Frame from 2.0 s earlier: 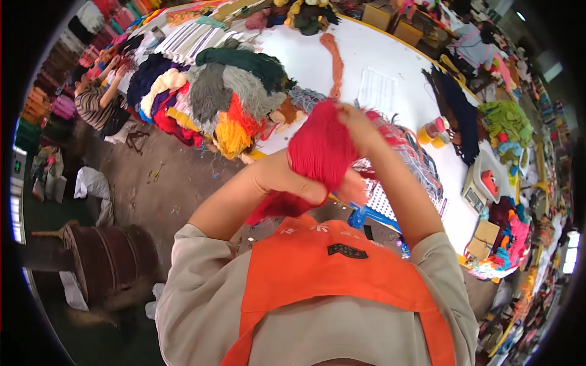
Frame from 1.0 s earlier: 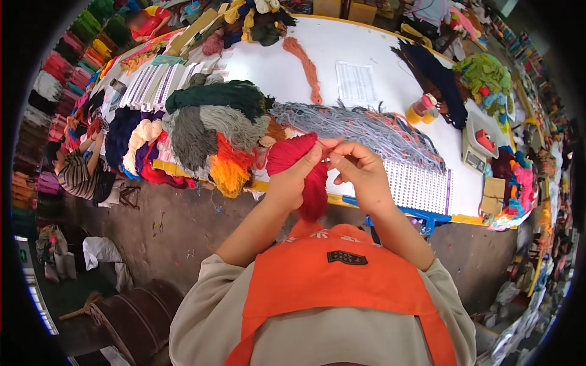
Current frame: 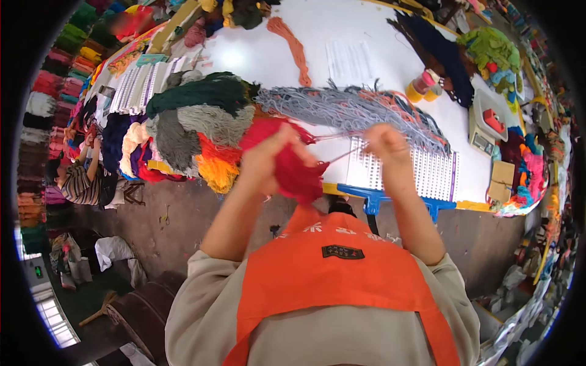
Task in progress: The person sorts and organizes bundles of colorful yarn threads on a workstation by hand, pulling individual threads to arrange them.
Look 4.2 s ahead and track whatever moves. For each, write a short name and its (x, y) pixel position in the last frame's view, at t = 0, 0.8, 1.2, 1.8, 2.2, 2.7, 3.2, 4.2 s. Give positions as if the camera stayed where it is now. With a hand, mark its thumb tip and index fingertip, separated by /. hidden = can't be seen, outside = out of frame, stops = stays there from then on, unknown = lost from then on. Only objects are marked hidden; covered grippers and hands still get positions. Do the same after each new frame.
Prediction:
red yarn bundle: (284, 157) (296, 134) (300, 143) (311, 128) (303, 132) (309, 101) (312, 115) (319, 123)
red yarn strand: (343, 145) (420, 161) (403, 156) (397, 153) (344, 141) (291, 112) stops
left hand: (282, 126)/(298, 139) (336, 127)/(339, 129) (349, 145)/(347, 152) (352, 132)/(354, 136) (329, 132)/(326, 136) (321, 97)/(322, 95) (339, 104)/(349, 104) (352, 113)/(359, 112)
right hand: (375, 139)/(370, 139) (390, 141)/(389, 142) (360, 138)/(362, 137) (360, 139)/(362, 138) (357, 144)/(360, 140) (358, 114)/(359, 107) (353, 114)/(349, 115) (366, 123)/(362, 124)

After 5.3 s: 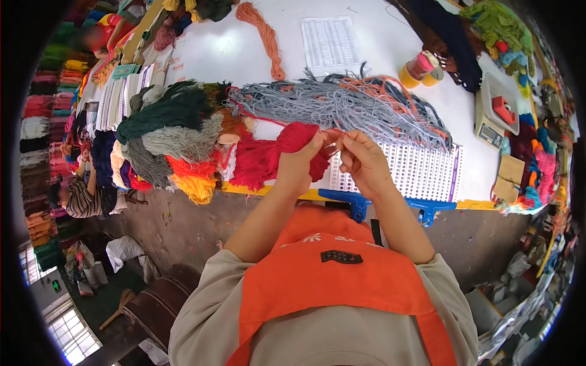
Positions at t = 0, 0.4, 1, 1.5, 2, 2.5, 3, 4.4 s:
red yarn bundle: (275, 154) (261, 150) (287, 146) (291, 143) (294, 143) (262, 131) (264, 151) (268, 155)
red yarn strand: (334, 142) (370, 162) (404, 155) (403, 156) (398, 155) (320, 130) hidden hidden
left hand: (320, 136)/(332, 133) (207, 133)/(210, 134) (339, 144)/(337, 150) (340, 147)/(342, 147) (349, 149)/(347, 148) (231, 110)/(238, 112) (284, 140)/(306, 125) (214, 143)/(215, 138)
right hand: (346, 141)/(341, 139) (468, 163)/(466, 160) (351, 142)/(352, 141) (351, 142)/(355, 140) (350, 144)/(351, 141) (346, 147)/(350, 144) (302, 147)/(301, 144) (471, 165)/(470, 164)

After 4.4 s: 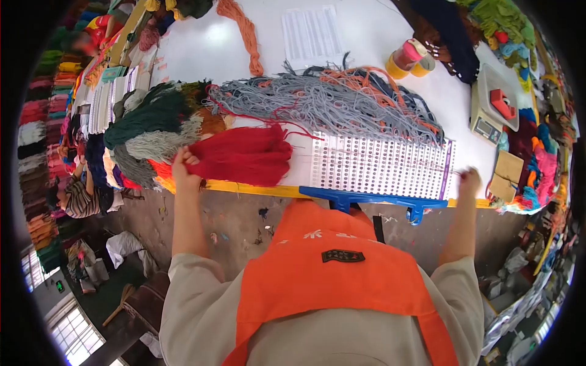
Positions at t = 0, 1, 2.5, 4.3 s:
red yarn bundle: (243, 156) (274, 139) (247, 160) (245, 150)
red yarn strand: (385, 167) (401, 156) hidden hidden
left hand: (188, 147)/(190, 141) (328, 137)/(327, 139) (290, 140)/(310, 135) (190, 131)/(194, 130)
right hand: (464, 163)/(463, 162) (341, 140)/(343, 136) (309, 151)/(306, 150) (493, 182)/(491, 176)

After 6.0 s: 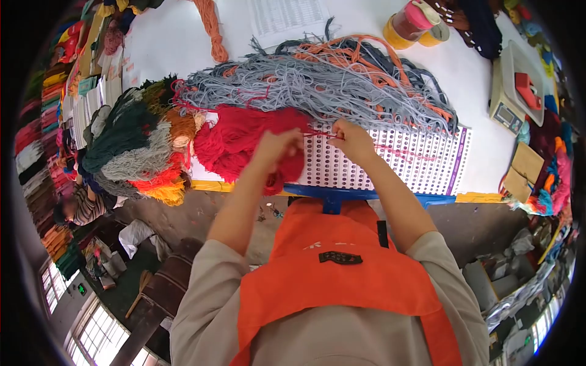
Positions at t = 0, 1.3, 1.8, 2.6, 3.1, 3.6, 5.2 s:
red yarn bundle: (245, 144) (203, 200) (211, 195) (219, 185) (222, 186) (235, 152) (251, 142)
red yarn strand: hidden hidden hidden hidden (305, 171) (390, 150) (392, 155)
left hand: (294, 135)/(292, 138) (250, 178)/(286, 165) (266, 171)/(295, 159) (287, 165)/(302, 152) (294, 167)/(307, 156) (178, 143)/(178, 148) (297, 131)/(297, 132)
right hand: (331, 143)/(337, 134) (279, 184)/(278, 181) (288, 181)/(287, 176) (304, 170)/(303, 169) (318, 166)/(310, 163) (469, 159)/(469, 158) (341, 142)/(345, 132)

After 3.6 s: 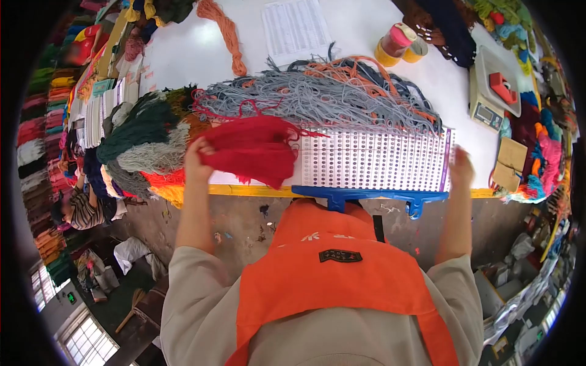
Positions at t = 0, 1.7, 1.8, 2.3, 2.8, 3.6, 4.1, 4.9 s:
red yarn bundle: (252, 149) (269, 137) (270, 136) (259, 137) (254, 153) (261, 150) (264, 145) (277, 141)
red yarn strand: (385, 154) (387, 150) (324, 130) hidden hidden hidden hidden hidden
red yarn strand: hidden hidden hidden hidden hidden hidden (336, 140) (413, 154)
left hand: (201, 137)/(201, 141) (307, 130)/(307, 131) (259, 120)/(260, 124) (295, 122)/(312, 115) (313, 138)/(326, 131) (319, 134)/(331, 129) (318, 131)/(326, 129) (341, 136)/(340, 143)
right hand: (455, 153)/(455, 152) (343, 142)/(346, 134) (343, 142)/(347, 135) (334, 132)/(334, 129) (329, 146)/(327, 146) (334, 143)/(332, 143) (348, 142)/(345, 141) (353, 134)/(355, 132)

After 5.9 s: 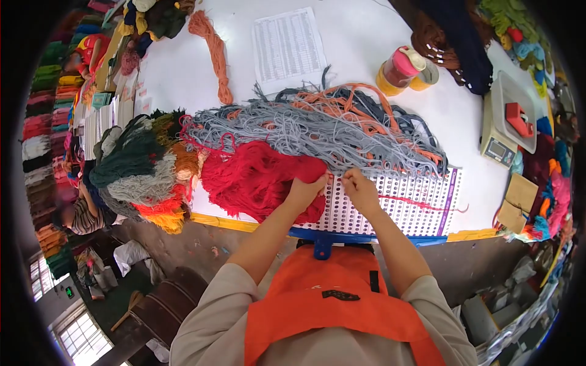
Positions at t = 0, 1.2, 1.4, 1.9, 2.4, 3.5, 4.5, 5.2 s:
red yarn bundle: (256, 180) (247, 203) (249, 207) (253, 208) (259, 207) (260, 182) (271, 179) (263, 179)
red yarn strand: hidden hidden hidden hidden (337, 195) (432, 203) (424, 198) (322, 176)
left hand: (329, 178)/(329, 179) (306, 189)/(323, 175) (313, 192)/(329, 181) (324, 196)/(335, 185) (337, 201)/(341, 189) (327, 179)/(331, 179) (343, 182)/(340, 184) (251, 155)/(253, 158)
right hand: (345, 180)/(348, 178) (322, 200)/(323, 194) (333, 199)/(331, 197) (342, 201)/(338, 201) (349, 199)/(345, 202) (382, 184)/(382, 182) (354, 182)/(358, 178) (347, 188)/(355, 182)

